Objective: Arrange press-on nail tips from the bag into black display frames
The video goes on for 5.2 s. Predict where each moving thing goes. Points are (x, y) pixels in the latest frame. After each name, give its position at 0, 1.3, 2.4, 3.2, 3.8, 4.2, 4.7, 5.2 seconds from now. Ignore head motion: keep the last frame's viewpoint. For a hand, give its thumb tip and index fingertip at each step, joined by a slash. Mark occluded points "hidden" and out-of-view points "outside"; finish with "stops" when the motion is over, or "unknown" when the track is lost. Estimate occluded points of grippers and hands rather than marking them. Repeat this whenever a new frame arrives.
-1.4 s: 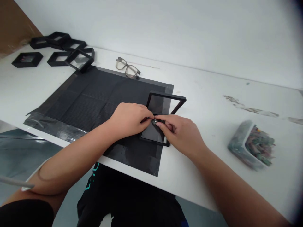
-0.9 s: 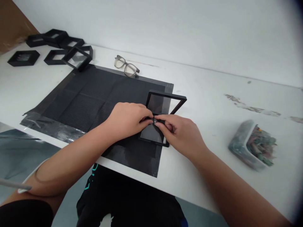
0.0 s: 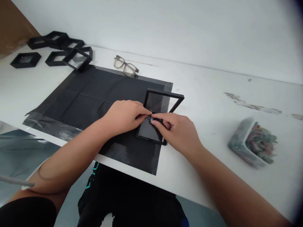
clear plastic tub of nail tips: (254, 143) (254, 143) (254, 143) (205, 167) (192, 178) (193, 182) (192, 181) (189, 183)
left hand: (145, 115)/(151, 114) (145, 116)/(147, 112) (156, 115)/(149, 123) (209, 166)/(198, 159) (199, 157)/(198, 155) (211, 185)/(177, 161) (202, 168)/(200, 159) (213, 192)/(188, 179)
right hand: (155, 121)/(150, 117) (154, 119)/(152, 118) outside/(298, 130) (235, 137)/(222, 133) (226, 147)/(214, 139) (223, 146)/(212, 140) (224, 146)/(213, 141) (211, 143)/(201, 129)

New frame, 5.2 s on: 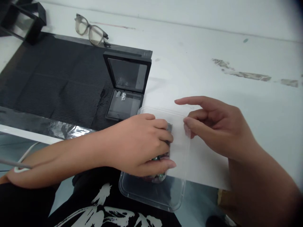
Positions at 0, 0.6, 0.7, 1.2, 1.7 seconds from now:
clear plastic tub of nail tips: (159, 159) (152, 157) (152, 157) (153, 157) (155, 156)
left hand: (174, 165)/(156, 155) (162, 151)/(152, 146) (161, 152)/(154, 147) (156, 152)/(157, 146) (171, 146)/(169, 143)
right hand: (182, 118)/(175, 103) (185, 119)/(175, 106) (185, 119)/(175, 107) (185, 119)/(175, 109) (188, 121)/(179, 107)

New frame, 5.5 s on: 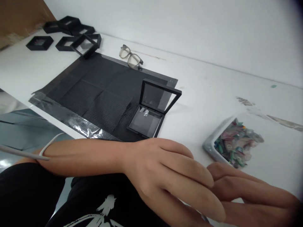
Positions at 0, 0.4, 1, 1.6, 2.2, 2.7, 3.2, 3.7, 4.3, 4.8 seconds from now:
clear plastic tub of nail tips: (235, 145) (235, 145) (235, 145) (235, 145) (235, 145) (235, 145) (235, 145) (235, 145) (224, 150) (194, 162)
grey-blue nail tip: hidden hidden hidden hidden (201, 173) (151, 115) (152, 116) (151, 113) stops
left hand: outside/(192, 221) (204, 226)/outside outside/(208, 214) outside/(207, 213) outside/(183, 216) outside/(167, 225) outside/(185, 226) outside (187, 213)/(183, 199) (184, 209)/(177, 181)

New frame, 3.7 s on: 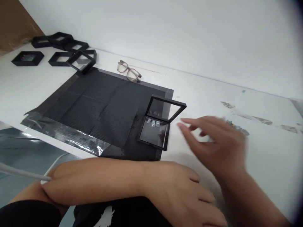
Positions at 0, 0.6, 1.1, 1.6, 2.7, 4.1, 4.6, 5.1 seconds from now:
clear plastic tub of nail tips: (232, 131) (224, 149) (209, 165) (209, 166) (209, 165) (217, 176) stops
left hand: outside (218, 217)/(210, 204) (210, 213)/(195, 186) (196, 197)/(199, 189) (211, 208)/(213, 199) (232, 179)/(233, 167) (199, 146)/(202, 145) (202, 150)/(203, 148)
right hand: (186, 126)/(184, 121) (239, 126)/(239, 126) (221, 138)/(221, 134) (205, 146)/(199, 142) (229, 143)/(224, 136) (214, 160)/(218, 153) (199, 148)/(194, 143) (203, 143)/(198, 140)

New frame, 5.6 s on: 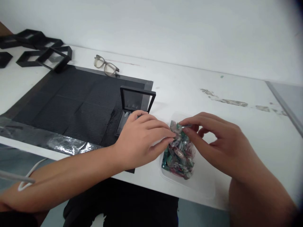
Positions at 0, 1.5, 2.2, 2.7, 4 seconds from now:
clear plastic tub of nail tips: (183, 158) (185, 153) (185, 153) (190, 146) (192, 144)
grey nail tip with white decorations: hidden hidden hidden (195, 208) (141, 120)
left hand: (173, 137)/(174, 137) (167, 145)/(183, 152) (166, 147)/(187, 158) (187, 204)/(173, 204) (139, 125)/(139, 125)
right hand: (187, 130)/(180, 127) (198, 133)/(198, 120) (192, 129)/(184, 121) (189, 125)/(188, 116) (194, 123)/(195, 114)

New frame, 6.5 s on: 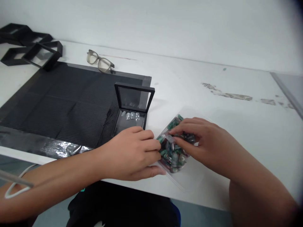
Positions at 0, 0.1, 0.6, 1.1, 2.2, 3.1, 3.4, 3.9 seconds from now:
clear plastic tub of nail tips: (174, 149) (175, 149) (174, 149) (175, 150) (173, 145) (173, 145) (177, 129) (181, 105)
grey nail tip with white star: hidden hidden hidden hidden (174, 153) (164, 167) (160, 159) (157, 156)
left hand: (165, 173)/(157, 157) (164, 170)/(156, 158) (164, 171)/(159, 158) (164, 171)/(157, 159) (174, 168)/(167, 152) (155, 189)/(155, 175) (149, 169)/(143, 170) (150, 161)/(148, 161)
right hand: (174, 136)/(170, 136) (174, 137)/(172, 138) (173, 138)/(171, 142) (177, 141)/(170, 138) (185, 157)/(185, 164) (167, 206)/(154, 145) (174, 155)/(165, 135) (157, 171)/(151, 147)

